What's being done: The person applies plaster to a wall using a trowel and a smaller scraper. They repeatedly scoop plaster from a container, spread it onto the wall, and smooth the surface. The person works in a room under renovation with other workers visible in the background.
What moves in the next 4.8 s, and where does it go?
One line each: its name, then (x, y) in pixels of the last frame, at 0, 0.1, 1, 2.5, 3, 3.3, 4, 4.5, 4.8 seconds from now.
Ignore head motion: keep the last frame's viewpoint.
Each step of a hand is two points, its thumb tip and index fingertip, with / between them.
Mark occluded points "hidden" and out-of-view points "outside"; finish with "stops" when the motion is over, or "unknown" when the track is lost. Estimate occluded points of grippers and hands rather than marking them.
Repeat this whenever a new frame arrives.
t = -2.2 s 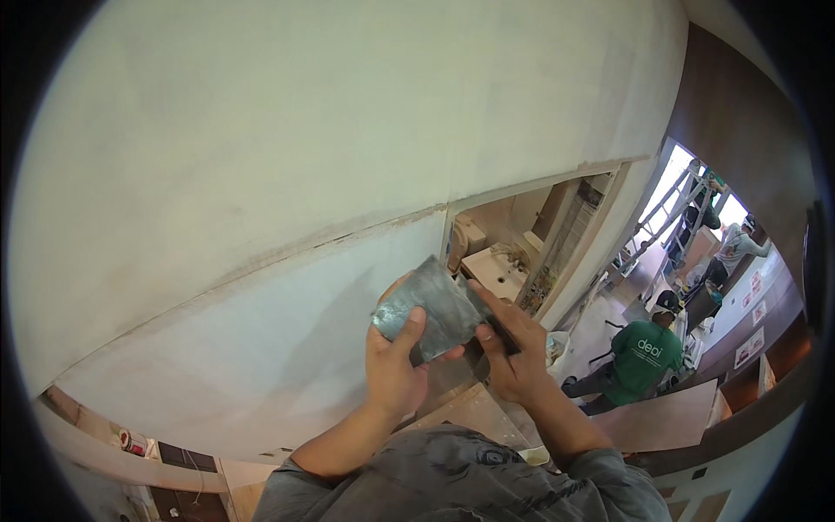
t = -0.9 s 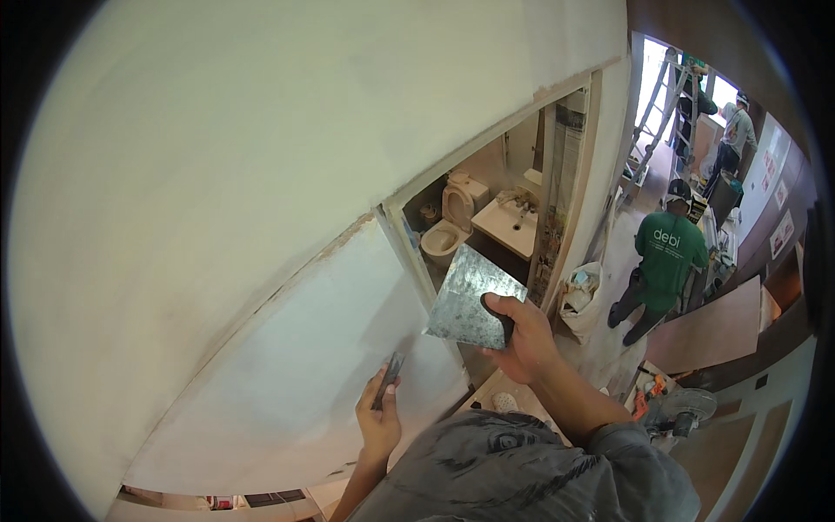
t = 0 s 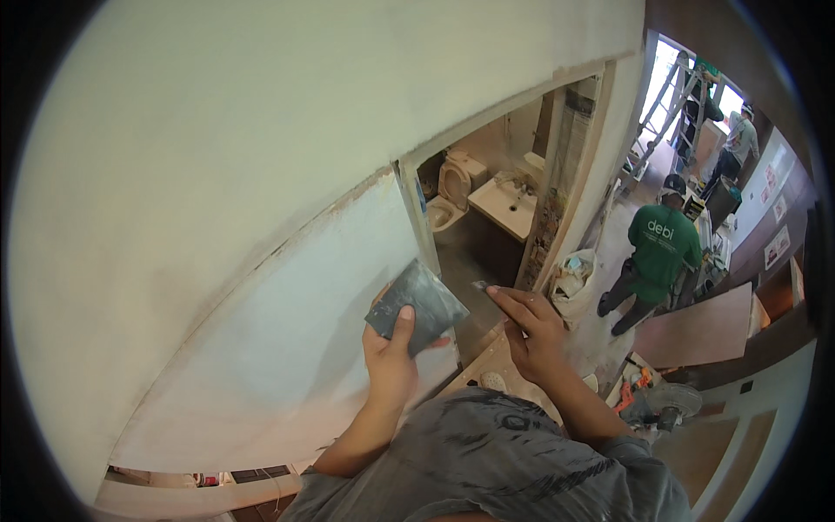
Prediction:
dark steel scraper blade: (416, 307) (418, 306) (402, 374) (500, 349) (564, 322) (582, 319) (556, 308) (518, 327) (527, 331)
wide mottled silver scraper blade: (496, 300) (483, 315) (533, 293) (551, 344) (589, 323) (611, 326) (596, 305) (549, 306) (531, 304)
left hand: (407, 306)/(409, 284) (414, 305)/(411, 282) (396, 366)/(399, 361) (496, 344)/(496, 338) (563, 318)/(559, 311) (579, 314)/(575, 309) (551, 303)/(558, 296) (513, 324)/(520, 324) (503, 338)/(508, 332)
right hand: (510, 324)/(490, 291) (509, 335)/(481, 307) (531, 277)/(536, 281) (552, 358)/(563, 330) (591, 342)/(592, 312) (604, 339)/(611, 305) (599, 315)/(597, 298) (560, 305)/(537, 307) (528, 305)/(512, 303)

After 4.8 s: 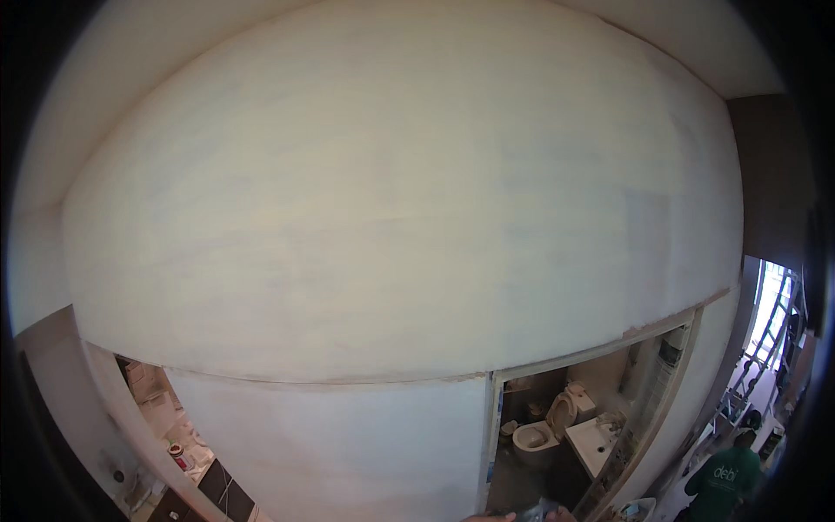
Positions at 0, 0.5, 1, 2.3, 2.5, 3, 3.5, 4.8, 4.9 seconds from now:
dark steel scraper blade: (527, 515) (473, 482) (463, 490) (501, 506) (505, 509) (504, 500) stops
wide mottled silver scraper blade: (551, 510) (533, 492) (511, 490) (546, 507) (548, 510) (562, 511) (550, 518) (557, 512) (557, 514)
left hand: (506, 510)/(514, 512) (470, 483)/(470, 470) (473, 497)/(465, 479) (512, 518)/(514, 492) outside/(524, 500) (498, 504)/(505, 490) (513, 513)/(518, 500) (518, 507)/(521, 496) (521, 511)/(523, 500)
right hand: (546, 509)/(536, 506) (540, 498)/(542, 483) (520, 488)/(527, 470) (545, 500)/(547, 485) (549, 503)/(551, 489) (565, 507)/(573, 491) (550, 512)/(557, 491) (558, 508)/(565, 488) (556, 508)/(566, 489)

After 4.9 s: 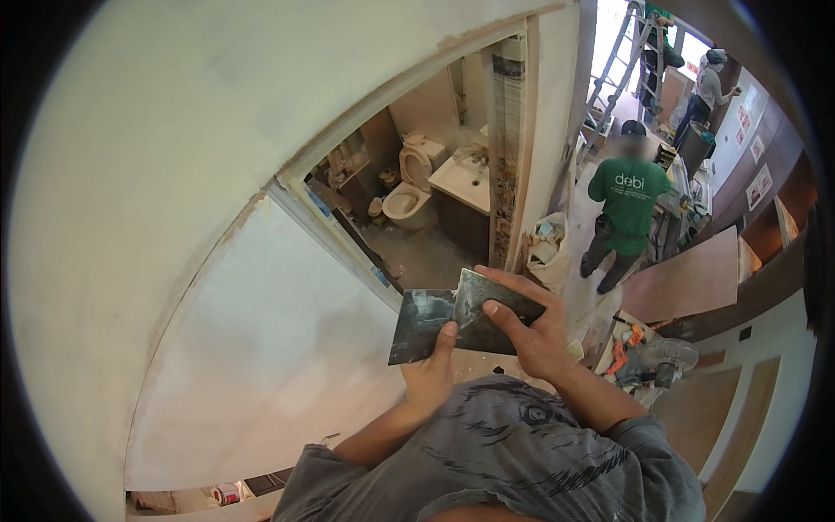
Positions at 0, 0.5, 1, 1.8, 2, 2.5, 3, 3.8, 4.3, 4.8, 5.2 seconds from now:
dark steel scraper blade: (423, 325) (426, 325) (431, 320) (437, 327) (443, 327) (446, 322) (446, 314) (437, 307) (432, 308) (437, 314) (438, 312)
wide mottled silver scraper blade: (496, 312) (493, 322) (492, 328) (501, 325) (497, 330) (506, 318) (504, 310) (493, 298) (472, 318) stops
left hand: (448, 325)/(441, 309) (431, 331)/(434, 307) (439, 330)/(443, 303) (449, 338)/(452, 315) (458, 338)/(453, 311) (463, 339)/(462, 318) (462, 327)/(452, 299) (451, 320)/(443, 292) (449, 320)/(438, 292) (454, 323)/(441, 292) (430, 316)/(441, 318)
right hand: (489, 307)/(483, 274) (494, 318)/(484, 285) (491, 324)/(479, 292) (497, 320)/(484, 290) (488, 325)/(475, 298) (501, 311)/(487, 283) (501, 304)/(487, 276) (490, 289)/(475, 263) (468, 311)/(451, 285) (474, 301)/(456, 277) (469, 313)/(450, 288)

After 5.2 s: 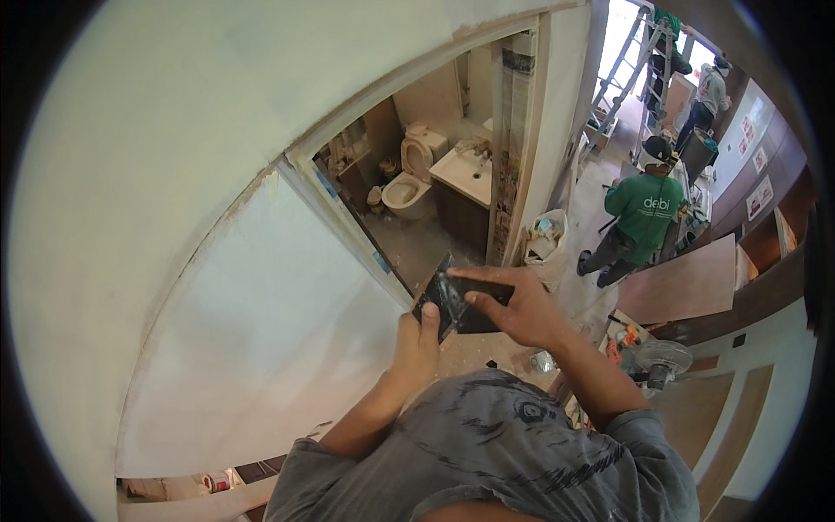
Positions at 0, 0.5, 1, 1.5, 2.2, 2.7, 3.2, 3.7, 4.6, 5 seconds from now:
dark steel scraper blade: (441, 298) (417, 285) (445, 293) (428, 288) (456, 302) (444, 288) (455, 311) (494, 311) (353, 311) (313, 275)
wide mottled silver scraper blade: (480, 303) (493, 277) (499, 271) (508, 278) (510, 301) (524, 310) (504, 310) (538, 303) (501, 192) (407, 123)
left hand: (434, 301)/(443, 305) (405, 290)/(424, 294) (433, 290)/(447, 284) (420, 282)/(430, 279) (442, 292)/(454, 294) (433, 283)/(443, 276) (458, 307)/(459, 297) (481, 304)/(487, 308) (337, 303)/(347, 300) (306, 271)/(310, 275)
right hand: (474, 299)/(455, 273) (491, 278)/(485, 244) (504, 277)/(508, 245) (519, 273)/(512, 263) (522, 268)/(502, 280) (525, 297)/(513, 285) (504, 320)/(488, 293) (531, 313)/(533, 281) (512, 193)/(493, 191) (420, 120)/(396, 126)

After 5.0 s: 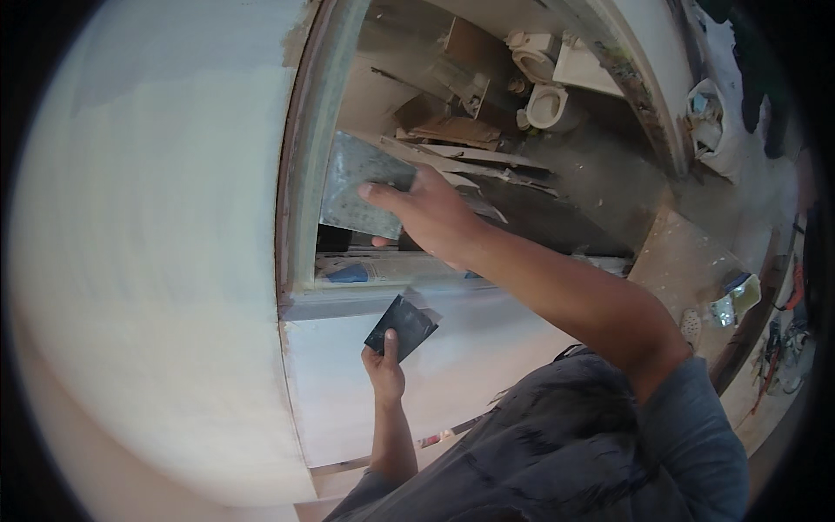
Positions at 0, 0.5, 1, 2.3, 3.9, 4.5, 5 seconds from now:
dark steel scraper blade: (401, 329) (407, 331) (406, 327) (547, 275) (535, 270) (564, 277) (636, 317)
wide mottled silver scraper blade: (365, 187) (309, 177) (318, 185) (648, 245) (710, 345) (742, 344) (777, 364)
left hand: (390, 331)/(400, 327) (396, 331)/(402, 327) (396, 326)/(404, 323) (532, 269)/(552, 281) (521, 261)/(533, 272) (551, 272)/(561, 274) (626, 306)/(631, 318)
right hand: (363, 189)/(369, 184) (305, 176)/(309, 165) (309, 191)/(312, 159) (658, 247)/(645, 227) (701, 377)/(724, 340) (740, 373)/(767, 334) (784, 378)/(797, 354)

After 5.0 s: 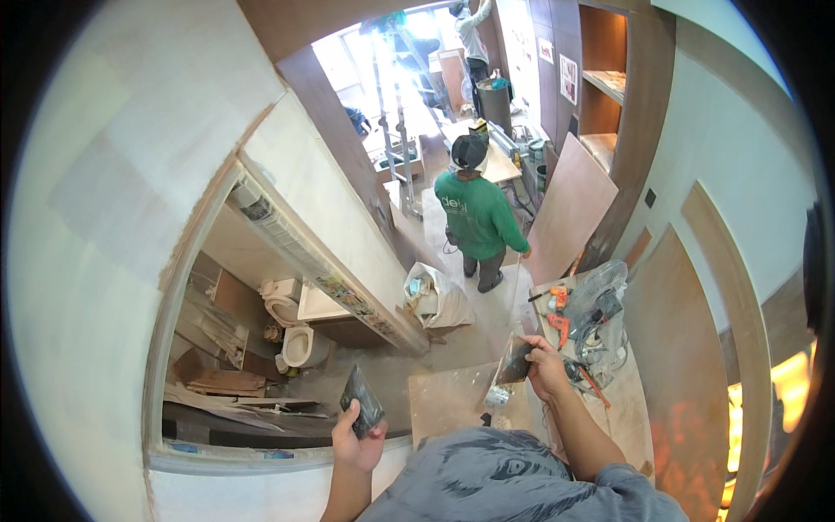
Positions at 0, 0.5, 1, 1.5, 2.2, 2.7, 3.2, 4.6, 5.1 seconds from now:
dark steel scraper blade: (361, 402) (395, 392) (409, 404) (363, 423) (368, 411) (387, 415) (380, 420) (385, 425) (372, 416)
wide mottled silver scraper blade: (514, 360) (540, 388) (556, 426) (551, 443) (542, 437) (559, 446) (549, 451) (562, 471) (535, 497)
left hand: (351, 399)/(359, 405) (388, 389)/(390, 383) (408, 401)/(406, 402) (364, 420)/(360, 420) (369, 408)/(366, 405) (388, 412)/(384, 407) (383, 417)/(378, 411) (387, 423)/(384, 419) (375, 415)/(373, 411)
right hand: (529, 357)/(522, 340) (540, 367)/(535, 371) (557, 407)/(554, 413) (554, 426)/(553, 429) (546, 424)/(546, 428) (564, 433)/(563, 436) (556, 439)/(554, 441) (570, 459)/(568, 462) (544, 488)/(542, 489)

